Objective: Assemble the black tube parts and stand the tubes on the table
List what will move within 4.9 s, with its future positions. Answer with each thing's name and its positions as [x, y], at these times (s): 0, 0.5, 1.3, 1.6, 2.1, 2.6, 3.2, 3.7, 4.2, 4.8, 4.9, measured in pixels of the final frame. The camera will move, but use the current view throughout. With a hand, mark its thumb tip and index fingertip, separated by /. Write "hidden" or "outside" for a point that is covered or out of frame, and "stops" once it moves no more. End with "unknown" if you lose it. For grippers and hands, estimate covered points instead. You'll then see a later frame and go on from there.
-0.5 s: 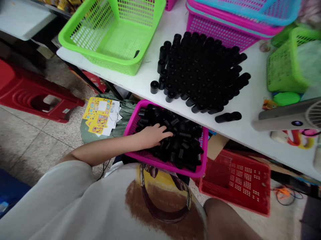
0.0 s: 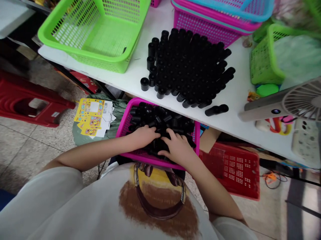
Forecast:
black tube: hidden [168, 140] [175, 134] [173, 134] [167, 134] [156, 125] [166, 110] [174, 97] stops
black tube: hidden hidden hidden hidden hidden hidden [180, 139] [194, 133] [200, 147] [230, 169] [241, 169]
left hand: [151, 139]/[157, 139] [155, 131]/[153, 124] [159, 130]/[153, 123] [157, 131]/[154, 123] [161, 140]/[157, 128] [163, 130]/[166, 117] [171, 104]/[179, 91] [176, 133]/[169, 123] [177, 144]/[165, 134] [176, 139]/[164, 133] [176, 140]/[165, 134]
right hand: [159, 151]/[162, 139] [163, 142]/[162, 132] [182, 137]/[169, 124] [176, 139]/[169, 127] [176, 138]/[169, 128] [171, 131]/[167, 128] [188, 125]/[179, 131] [205, 125]/[195, 130] [190, 131]/[187, 128] [245, 185]/[230, 153] [242, 181]/[223, 150]

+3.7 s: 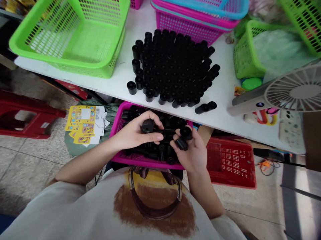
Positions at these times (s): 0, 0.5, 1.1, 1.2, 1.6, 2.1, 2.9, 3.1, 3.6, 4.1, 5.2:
black tube: [186, 133] [191, 147] [220, 168] [230, 168] [204, 152] [167, 139] [194, 109] stops
black tube: hidden hidden hidden hidden hidden hidden [197, 134] [198, 136] [191, 136] [170, 138] [216, 114]
left hand: [165, 137]/[158, 126] [167, 148]/[156, 138] [165, 143]/[154, 137] [166, 144]/[156, 138] [165, 140]/[156, 136] [162, 136]/[156, 133] [145, 131]/[147, 126] [160, 138]/[157, 135] [166, 135]/[165, 135] [161, 140]/[155, 140] [138, 132]/[137, 124]
right hand: [195, 125]/[186, 130] [180, 133]/[177, 129] [232, 185]/[216, 154] [228, 181]/[209, 151] [226, 151]/[196, 147] [157, 143]/[160, 132] [187, 128]/[195, 127] [192, 141]/[198, 133] [187, 139]/[193, 134] [171, 145]/[174, 135] [173, 129]/[168, 126]

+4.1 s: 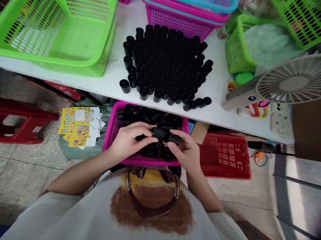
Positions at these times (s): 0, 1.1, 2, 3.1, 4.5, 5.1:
cluster of black tubes: [167, 64] [167, 64] [167, 64] [167, 64] [168, 59] [167, 54]
black tube: [166, 135] [210, 110] [210, 110] [206, 107] hidden hidden
black tube: hidden [129, 130] [151, 129] [117, 90] hidden hidden
left hand: [157, 138]/[151, 139] [134, 131]/[132, 123] [155, 140]/[151, 127] [129, 97]/[113, 72] [158, 95]/[144, 56] [155, 94]/[140, 52]
right hand: [167, 143]/[170, 132] [169, 127]/[164, 124] [156, 128]/[155, 121] [183, 114]/[207, 92] [162, 94]/[184, 72] [169, 92]/[200, 67]

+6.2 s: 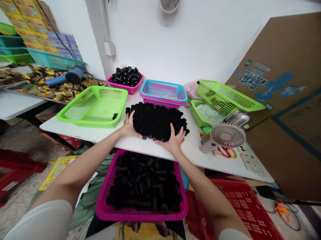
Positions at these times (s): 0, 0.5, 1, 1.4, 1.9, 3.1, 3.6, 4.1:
left hand: [142, 137]/[132, 112] [146, 141]/[137, 120] [144, 136]/[142, 124] [144, 135]/[142, 124] [146, 138]/[133, 118] [147, 133]/[133, 118] unknown
right hand: [155, 140]/[171, 124] [176, 115]/[177, 114] [175, 114]/[179, 112] [173, 110]/[172, 113] [179, 111]/[180, 111] [162, 140]/[176, 125] [164, 138]/[174, 125] [173, 145]/[173, 141]

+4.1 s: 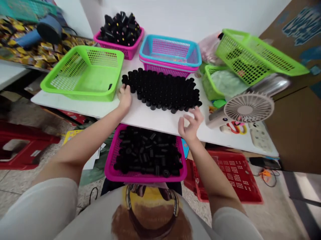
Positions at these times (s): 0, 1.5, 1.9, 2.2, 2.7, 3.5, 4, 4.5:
black tube: hidden [161, 137] [152, 147] [151, 148] [148, 148] [180, 123] [171, 121] [171, 121]
black tube: hidden hidden hidden hidden hidden [186, 130] [151, 149] [151, 156]
left hand: [129, 87]/[134, 86] [141, 131]/[144, 138] [141, 134]/[148, 136] [142, 135]/[148, 136] [150, 143]/[159, 142] [149, 142]/[154, 148] [139, 140]/[156, 145] [135, 136]/[148, 136]
right hand: [178, 120]/[178, 115] [161, 142]/[159, 137] [153, 152]/[151, 145] [152, 153]/[150, 146] [151, 155]/[148, 142] [177, 127]/[180, 119] [153, 152]/[150, 155] [151, 157]/[150, 145]

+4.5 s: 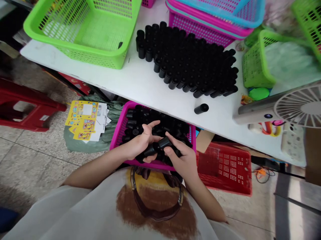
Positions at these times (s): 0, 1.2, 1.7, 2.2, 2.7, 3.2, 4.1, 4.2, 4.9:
black tube: [161, 144] [204, 106] stops
black tube: hidden [208, 123] [206, 137] [191, 140] [174, 144] [218, 122] stops
left hand: [148, 119]/[160, 120] [150, 127]/[151, 128] [171, 142]/[176, 142] [185, 144]/[188, 135] [178, 147]/[178, 139] [163, 151]/[166, 149] [160, 141]/[165, 134] [158, 140]/[165, 138] [154, 151]/[182, 148]
right hand: [164, 146]/[164, 133] [200, 121]/[205, 106] [203, 138]/[207, 125] unknown

